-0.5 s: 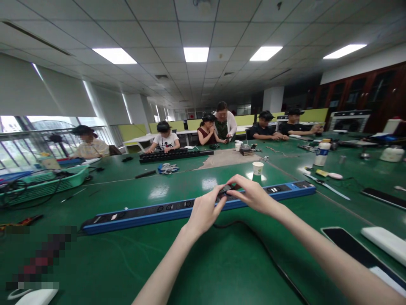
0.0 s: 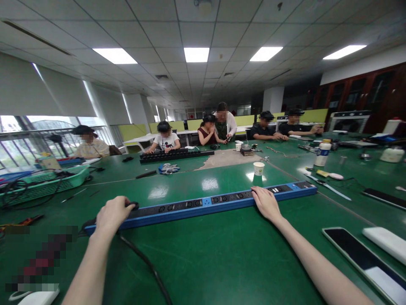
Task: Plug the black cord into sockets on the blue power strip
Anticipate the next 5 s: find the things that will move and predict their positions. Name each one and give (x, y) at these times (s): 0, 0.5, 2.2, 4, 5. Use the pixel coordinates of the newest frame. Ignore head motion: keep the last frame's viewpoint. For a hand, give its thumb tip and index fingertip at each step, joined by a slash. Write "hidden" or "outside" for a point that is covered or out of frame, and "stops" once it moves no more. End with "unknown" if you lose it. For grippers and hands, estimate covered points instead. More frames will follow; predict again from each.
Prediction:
black power cord with plug: (140, 253) (136, 251) (133, 258) (168, 231) (168, 223)
left hand: (137, 203)/(132, 205) (132, 208)/(128, 207) (135, 211)/(129, 211) (139, 196)/(144, 196) (143, 194)/(136, 199)

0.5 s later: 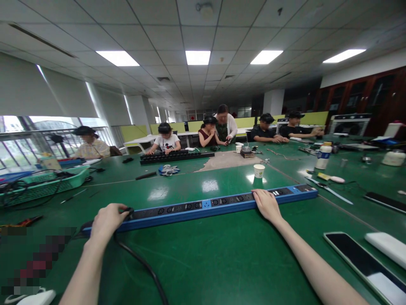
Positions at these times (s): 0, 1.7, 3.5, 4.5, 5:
black power cord with plug: (134, 254) (131, 261) (166, 233) (167, 225) (165, 229)
left hand: (130, 210)/(126, 209) (134, 213)/(128, 213) (137, 198)/(143, 197) (142, 196)/(135, 201) (145, 200)/(141, 204)

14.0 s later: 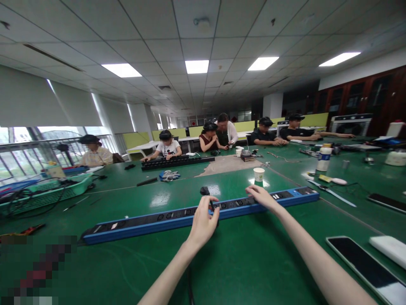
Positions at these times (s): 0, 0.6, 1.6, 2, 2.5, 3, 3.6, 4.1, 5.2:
black power cord with plug: (190, 267) (210, 236) (278, 252) (284, 269) (232, 199) (232, 199) (230, 200) (231, 201) (273, 231)
left hand: (217, 206)/(219, 201) (249, 226)/(248, 216) (284, 300)/(284, 290) (218, 213)/(223, 209) (209, 213)/(210, 205) (208, 213)/(210, 206) (208, 213)/(211, 206) (208, 213)/(211, 206) (247, 233)/(249, 228)
right hand: (247, 189)/(245, 192) (239, 194)/(238, 189) (236, 198)/(234, 195) (232, 199)/(231, 197) (231, 201)/(231, 198) (234, 199)/(234, 197) (234, 201)/(232, 199) (231, 202)/(232, 200) (259, 182)/(254, 182)

